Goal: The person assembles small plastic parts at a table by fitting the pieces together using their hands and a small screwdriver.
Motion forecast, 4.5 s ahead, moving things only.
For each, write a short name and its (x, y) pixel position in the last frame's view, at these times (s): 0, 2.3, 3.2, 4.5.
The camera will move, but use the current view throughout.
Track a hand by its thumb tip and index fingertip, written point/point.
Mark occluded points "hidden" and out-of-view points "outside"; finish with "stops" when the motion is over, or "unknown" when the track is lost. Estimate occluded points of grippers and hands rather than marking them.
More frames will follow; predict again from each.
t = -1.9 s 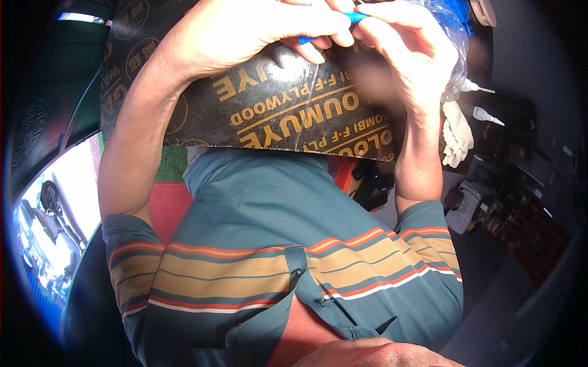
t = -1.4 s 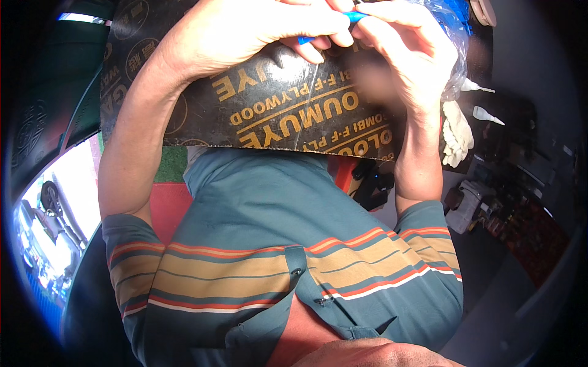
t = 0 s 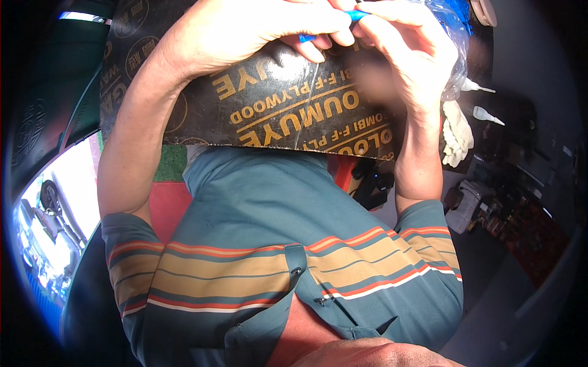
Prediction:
blue plastic clip: (308, 38) (308, 39) (307, 38) outside
small blue plastic insert: (358, 16) (358, 16) (357, 15) (339, 5)
left hand: (331, 17)/(344, 14) (332, 17)/(342, 16) (330, 16)/(343, 15) outside
right hand: (361, 24)/(365, 10) (361, 23)/(363, 11) (359, 23)/(362, 10) (346, 12)/(350, 5)

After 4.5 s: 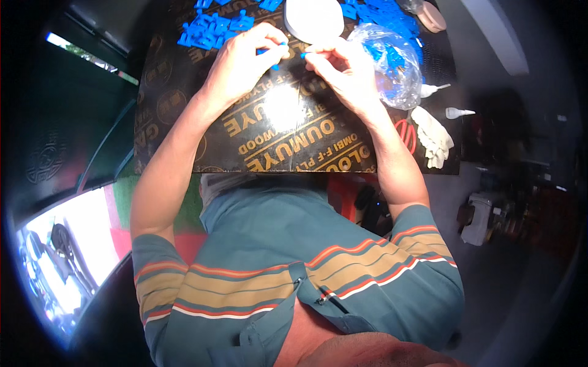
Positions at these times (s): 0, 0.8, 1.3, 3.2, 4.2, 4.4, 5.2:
blue plastic clip: (270, 58) (274, 62) (271, 56) (229, 64) (242, 51) stops
small blue plastic insert: (303, 56) (364, 25) (401, 45) hidden hidden hidden hidden
left hand: (284, 51)/(282, 43) (273, 62)/(276, 49) (271, 49)/(276, 39) unknown
right hand: (309, 61)/(311, 55) (370, 30)/(370, 27) (400, 48)/(401, 46) (235, 66)/(239, 55) (297, 39)/(303, 36) (317, 34)/(322, 28) (285, 58)/(289, 54)

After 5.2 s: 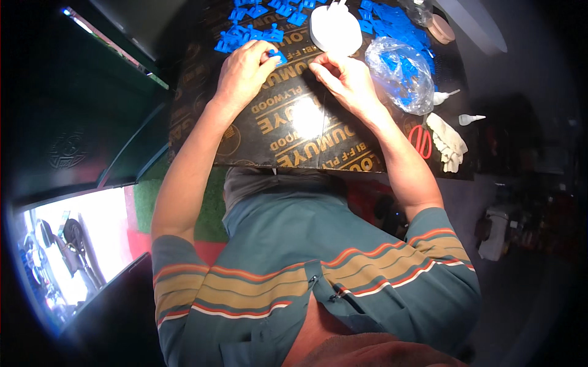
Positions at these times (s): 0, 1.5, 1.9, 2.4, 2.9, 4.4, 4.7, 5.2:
blue plastic clip: (277, 58) (300, 60) (302, 54) (288, 58) (281, 55) (275, 56) stops
left hand: (279, 58)/(274, 53) (296, 72)/(293, 58) (302, 67)/(290, 62) (289, 66)/(280, 60) (283, 60)/(283, 42) (361, 92)/(350, 91) (368, 92)/(359, 89) (365, 91)/(354, 89)
right hand: (314, 68)/(316, 64) (294, 61)/(297, 51) (221, 312)/(201, 302) (184, 275)/(175, 292) (306, 82)/(318, 85) (203, 161)/(208, 145) (283, 104)/(285, 92) (437, 56)/(430, 46)

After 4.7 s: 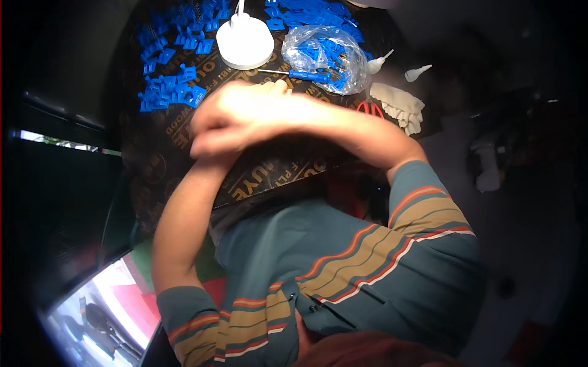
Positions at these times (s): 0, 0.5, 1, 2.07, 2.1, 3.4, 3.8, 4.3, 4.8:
blue plastic clip: hidden hidden hidden (258, 88) (260, 87) (249, 72) (240, 69) (247, 76) (251, 76)
small blue plastic insert: hidden hidden hidden hidden hidden (327, 38) (270, 80) (264, 71) (265, 65)
left hand: (288, 93)/(277, 94) (286, 93)/(275, 95) (284, 92)/(273, 94) (259, 92)/(253, 72) (260, 93)/(254, 72) (246, 80)/(249, 86) (233, 76)/(245, 80) (231, 76)/(245, 80) (234, 77)/(249, 83)
right hand: (203, 153)/(205, 137) (353, 19)/(343, 12) (354, 18)/(347, 15) (263, 78)/(264, 80) (264, 77)/(264, 79) (328, 43)/(333, 38) (274, 68)/(268, 63) (274, 68)/(270, 66) (277, 65)/(274, 62)

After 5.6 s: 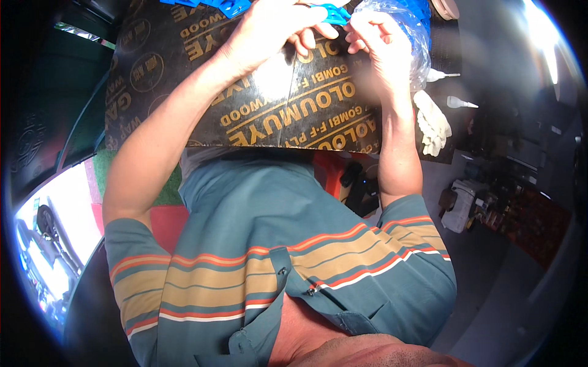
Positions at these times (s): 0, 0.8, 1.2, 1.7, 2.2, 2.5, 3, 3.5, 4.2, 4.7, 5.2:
blue plastic clip: (333, 15) (333, 15) (331, 17) (329, 17) (323, 15) (316, 13) (313, 13) (313, 12) (312, 5) (316, 9) (325, 14)
left hand: (315, 24)/(335, 13) (325, 30)/(334, 7) (321, 21)/(331, 3) (321, 24)/(334, 5) (316, 19)/(328, 8) (315, 15)/(318, 10) (313, 14)/(311, 7) (309, 10)/(309, 4) (300, 2)/outside (303, 4)/(312, 7) (312, 11)/(312, 9)
right hand: (356, 24)/(352, 20) (350, 30)/(352, 14) (343, 23)/(349, 17) (342, 23)/(342, 24) (337, 24)/(337, 22) (336, 25)/(334, 17) (353, 19)/(357, 11) (406, 48)/(411, 47) (410, 33)/(414, 32) (333, 32)/(337, 19) (337, 31)/(340, 19)

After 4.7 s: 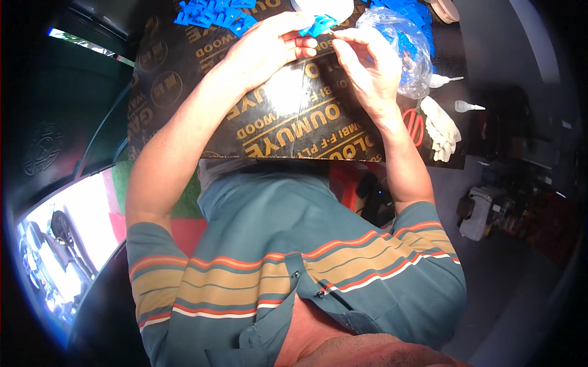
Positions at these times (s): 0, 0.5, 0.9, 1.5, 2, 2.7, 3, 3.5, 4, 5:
blue plastic clip: (319, 26) (326, 30) (330, 35) (331, 31) (332, 32) (333, 29) (333, 28) (332, 32) (329, 25) (330, 33)
left hand: (306, 22)/(315, 24) (314, 28)/(315, 26) (322, 35)/(320, 32) (322, 32)/(319, 29) (321, 33)/(319, 31) (328, 34)/(323, 27) (327, 36)/(323, 23) (336, 38)/(339, 27) (330, 33)/(333, 20) (319, 32)/(319, 30)

